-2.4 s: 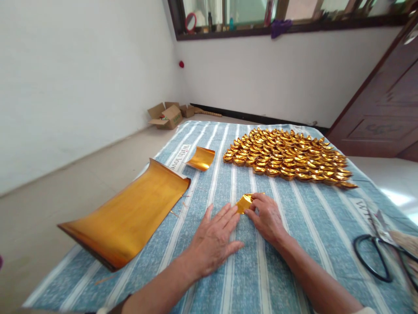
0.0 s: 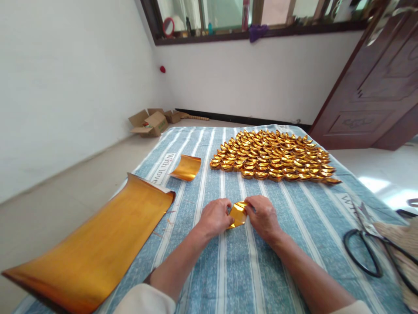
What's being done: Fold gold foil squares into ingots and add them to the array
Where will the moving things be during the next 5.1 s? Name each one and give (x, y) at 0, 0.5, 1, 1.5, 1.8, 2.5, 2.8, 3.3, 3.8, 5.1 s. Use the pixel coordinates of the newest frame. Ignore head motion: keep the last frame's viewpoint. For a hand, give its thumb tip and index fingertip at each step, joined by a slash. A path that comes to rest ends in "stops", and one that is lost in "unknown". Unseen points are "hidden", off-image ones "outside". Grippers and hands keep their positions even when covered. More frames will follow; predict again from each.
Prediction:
left hand: (229, 221)/(231, 214) (229, 219)/(232, 215) (230, 221)/(232, 214) (233, 216)/(231, 225) (235, 229)/(233, 233) (236, 220)/(233, 228) (236, 220)/(233, 228) (243, 234)/(247, 228) (245, 242)/(249, 234) (245, 236)/(248, 226)
right hand: (248, 205)/(244, 208) (247, 202)/(244, 198) (249, 206)/(249, 208) (253, 214)/(253, 216) (250, 221)/(251, 223) (247, 214)/(252, 219) (247, 213)/(252, 221) (248, 213)/(251, 221) (248, 213)/(251, 222) (249, 219)/(249, 228)

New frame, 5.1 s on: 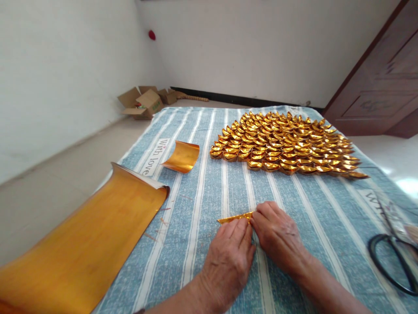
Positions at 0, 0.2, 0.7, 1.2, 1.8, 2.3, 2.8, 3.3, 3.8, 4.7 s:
right hand: (256, 219)/(255, 229) (257, 221)/(255, 230) (260, 224)/(254, 229) (261, 227)/(254, 226) (263, 222)/(259, 229) (262, 226)/(256, 229) stops

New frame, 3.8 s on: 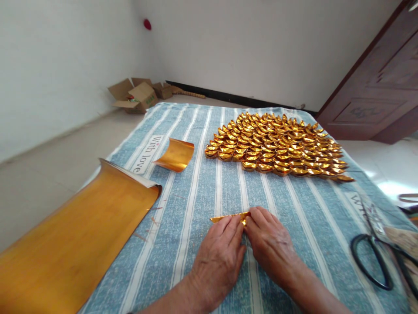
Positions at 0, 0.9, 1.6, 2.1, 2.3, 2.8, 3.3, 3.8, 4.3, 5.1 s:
left hand: (241, 242)/(246, 225) (243, 242)/(246, 224) (242, 241)/(246, 224) (244, 242)/(248, 222) (247, 243)/(248, 222) (244, 260)/(246, 226) (237, 262)/(237, 226) (230, 262)/(230, 227) (227, 262)/(230, 235) (242, 243)/(245, 221)
right hand: (251, 226)/(245, 231) (252, 226)/(244, 223) (253, 230)/(243, 219) (250, 231)/(241, 220) (250, 234)/(243, 218) (247, 236)/(243, 218) (248, 236)/(244, 218) (248, 236)/(243, 218) (247, 236)/(243, 218) (246, 234)/(240, 216)

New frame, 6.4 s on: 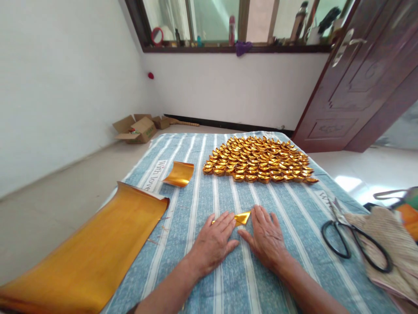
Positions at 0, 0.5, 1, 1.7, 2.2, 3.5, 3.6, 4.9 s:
small folded gold foil piece: (239, 219) (238, 221) (234, 225) (244, 216) (236, 223) (235, 227) (235, 227) (233, 220)
left hand: (237, 242)/(238, 223) (231, 227)/(238, 219) (230, 226)/(230, 222) (236, 215)/(239, 219) (232, 222)/(239, 222) (235, 232)/(235, 231) (235, 232)/(235, 231) (232, 227)/(237, 224)
right hand: (241, 228)/(248, 210) (245, 218)/(248, 214) (244, 221)/(247, 218) (250, 219)/(249, 215) (244, 229)/(240, 235) (240, 237)/(236, 235) (240, 237)/(236, 237) (237, 230)/(239, 234)

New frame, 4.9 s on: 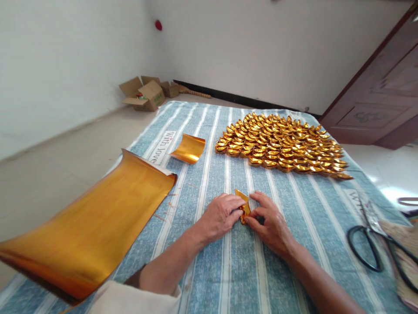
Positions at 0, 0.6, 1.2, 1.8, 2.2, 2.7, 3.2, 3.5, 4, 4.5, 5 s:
left hand: (243, 213)/(248, 212) (241, 212)/(247, 206) (240, 211)/(248, 206) (240, 211)/(248, 206) (241, 212)/(247, 206) (241, 211)/(247, 205) (240, 210)/(247, 206) (240, 210)/(247, 207) (238, 211)/(246, 207) (236, 199)/(239, 197) (244, 202)/(243, 207)
right hand: (247, 217)/(249, 221) (247, 216)/(251, 221) (246, 218)/(247, 220) (245, 217)/(247, 218) (253, 215)/(252, 219) (253, 216)/(253, 221) (250, 216)/(253, 218) (249, 216)/(252, 218) (244, 217)/(249, 214) (245, 218)/(247, 220) (243, 224)/(243, 228)

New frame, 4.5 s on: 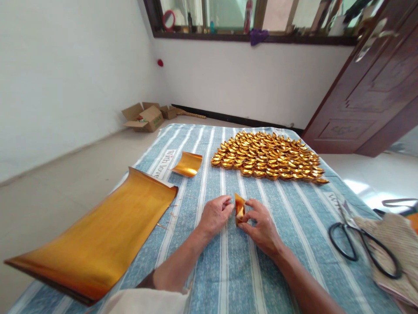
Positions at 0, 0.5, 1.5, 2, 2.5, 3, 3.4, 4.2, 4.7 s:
small folded gold foil piece: (240, 209) (237, 211) (240, 208) (240, 208) (240, 206) (240, 205) (241, 207) (239, 220) (238, 221)
left hand: (232, 206)/(235, 204) (238, 207)/(238, 212) (237, 209)/(239, 211) (238, 209)/(238, 212) (241, 208)/(241, 212) (243, 213)/(242, 213) (240, 210)/(242, 209) (236, 219)/(241, 222) (237, 219)/(240, 221)
right hand: (240, 223)/(242, 225) (238, 227)/(238, 230) (244, 215)/(246, 223) (245, 214)/(248, 223) (243, 216)/(244, 222) (241, 216)/(240, 222) (243, 214)/(245, 205) (243, 227)/(235, 227) (242, 232)/(238, 233)

